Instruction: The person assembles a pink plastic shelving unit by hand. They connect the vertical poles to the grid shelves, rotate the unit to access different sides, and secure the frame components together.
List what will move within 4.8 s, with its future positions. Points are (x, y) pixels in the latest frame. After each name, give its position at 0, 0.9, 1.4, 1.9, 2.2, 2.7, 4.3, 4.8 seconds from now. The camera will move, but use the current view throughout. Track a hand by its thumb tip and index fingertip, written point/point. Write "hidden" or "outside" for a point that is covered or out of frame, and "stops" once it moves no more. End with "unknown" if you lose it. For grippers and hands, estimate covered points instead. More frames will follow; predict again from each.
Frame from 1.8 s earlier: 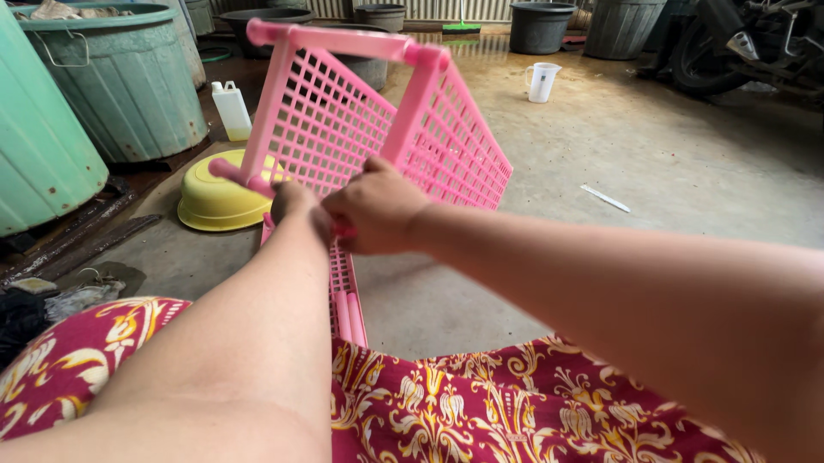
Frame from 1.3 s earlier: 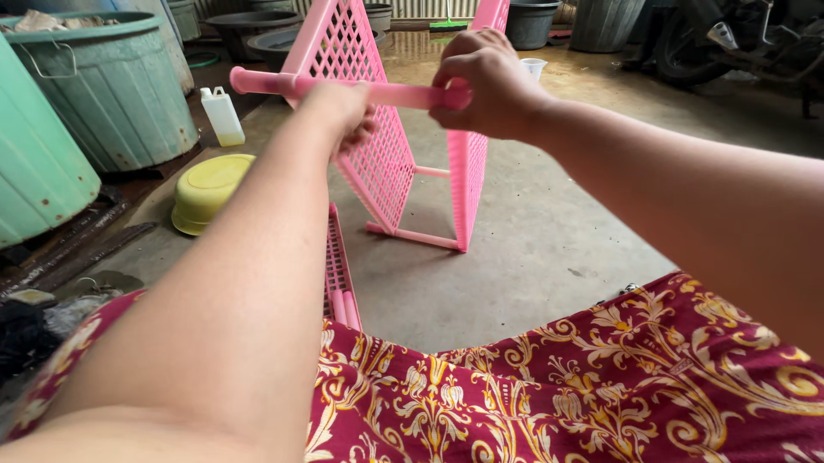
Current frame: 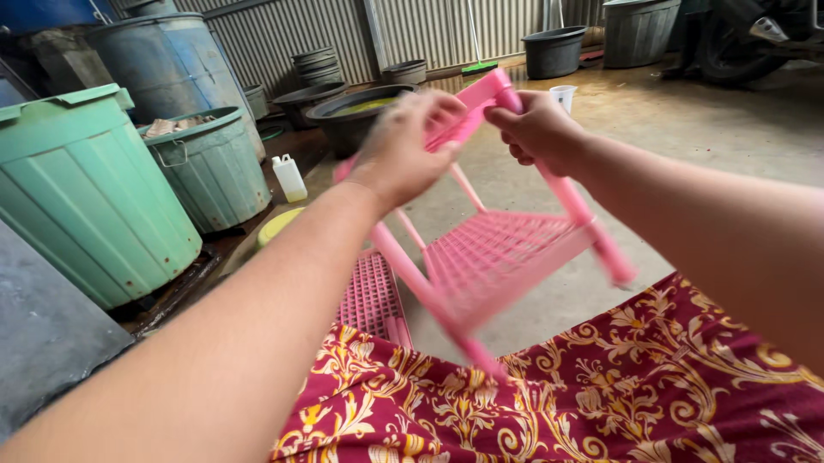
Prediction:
pink plastic shelf frame with poles: (496, 251) (505, 287) (499, 296) (486, 284) (491, 274) (494, 277) (503, 222) (499, 247)
pink plastic grid shelf panel: (444, 126) (396, 319) (387, 333) (382, 321) (372, 315) (365, 311) (378, 232) (384, 243)
left hand: (456, 150)/(453, 113) (426, 274)/(419, 259) (423, 267)/(416, 252) (400, 246)/(398, 240) (377, 241)/(371, 235) (369, 238)/(364, 233) (408, 236)/(361, 183) (404, 235)/(361, 212)
right hand: (483, 113)/(488, 121) (449, 275)/(483, 258) (444, 270)/(474, 255) (445, 249)/(474, 236) (469, 232)/(507, 216) (457, 226)/(486, 218) (440, 127)/(468, 112) unknown

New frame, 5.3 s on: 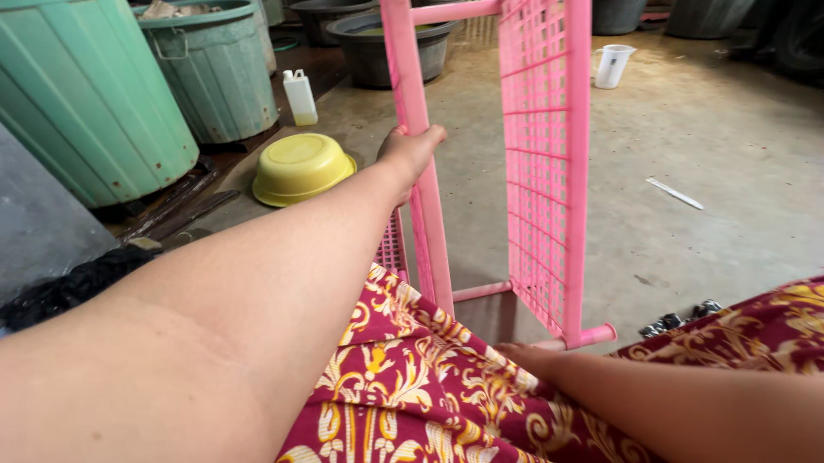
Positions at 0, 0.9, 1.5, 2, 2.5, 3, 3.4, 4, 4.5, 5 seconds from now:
pink plastic shelf frame with poles: (541, 167) (549, 189) (539, 230) (549, 236) (553, 244) (569, 245) (596, 202) (595, 116) (590, 114) (587, 119)
pink plastic grid shelf panel: (418, 167) (427, 171) (426, 207) (430, 209) (429, 191) (446, 203) (462, 202) (441, 122) (437, 117) (432, 120)
left hand: (440, 135)/(418, 129) (451, 199)/(438, 187) (467, 228)/(447, 230) (459, 189)/(466, 206) (450, 185)/(446, 190) (464, 167)/(462, 178) (474, 127)/(467, 139) (472, 170)/(466, 189) (446, 160)/(432, 144) (437, 165)/(439, 146)
right hand: (504, 376)/(488, 352) (490, 352)/(495, 350) (485, 249)/(504, 246) (486, 236)/(513, 216) (486, 236)/(513, 238) (491, 205)/(516, 178) (494, 323)/(512, 306) (475, 232)/(510, 223) (477, 231)/(501, 220) (465, 231)/(485, 228)

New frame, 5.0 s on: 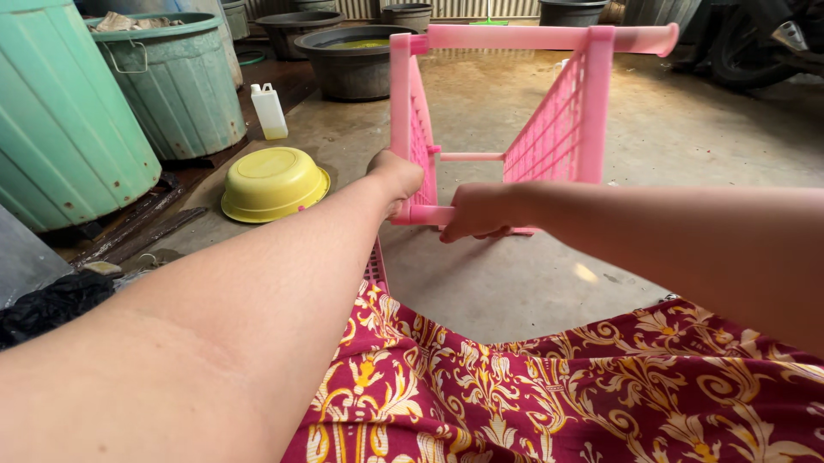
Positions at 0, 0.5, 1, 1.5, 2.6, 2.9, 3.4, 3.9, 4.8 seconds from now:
pink plastic shelf frame with poles: (560, 129) (578, 139) (599, 151) (589, 163) (596, 172) (598, 175) (590, 196) (518, 218) (527, 237)
pink plastic grid shelf panel: (412, 131) (419, 138) (355, 150) (223, 217) (355, 266) (353, 220) stops
left hand: (416, 176)/(417, 157) (409, 178)/(413, 153) (348, 165)/(348, 159) (222, 203)/(218, 205) (356, 311)/(353, 332) (382, 256)/(370, 272) (498, 88)/(506, 98) (428, 95)/(434, 108) (547, 242)/(501, 230)
right hand: (447, 241)/(466, 237) (463, 263)/(490, 238) (485, 269)/(509, 260) (473, 281)/(467, 249) (466, 292)/(494, 287) (464, 291)/(490, 288) (473, 312)/(472, 286) (562, 161)/(577, 147) (548, 253)/(577, 251)

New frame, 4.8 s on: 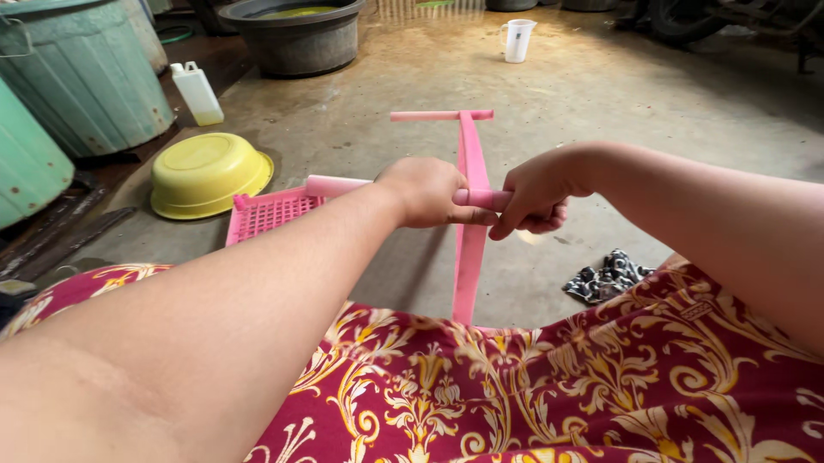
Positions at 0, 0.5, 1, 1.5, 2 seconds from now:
pink plastic shelf frame with poles: (471, 219) (463, 210) (467, 206) (465, 204) (455, 206)
left hand: (490, 224)/(446, 214) (489, 202)/(438, 207) (486, 204)/(445, 205) (485, 208)/(441, 209) (479, 212)/(438, 211)
right hand: (494, 234)/(523, 228) (495, 195)/(510, 195) (497, 202)/(514, 199) (497, 207)/(510, 204) (493, 207)/(507, 205)

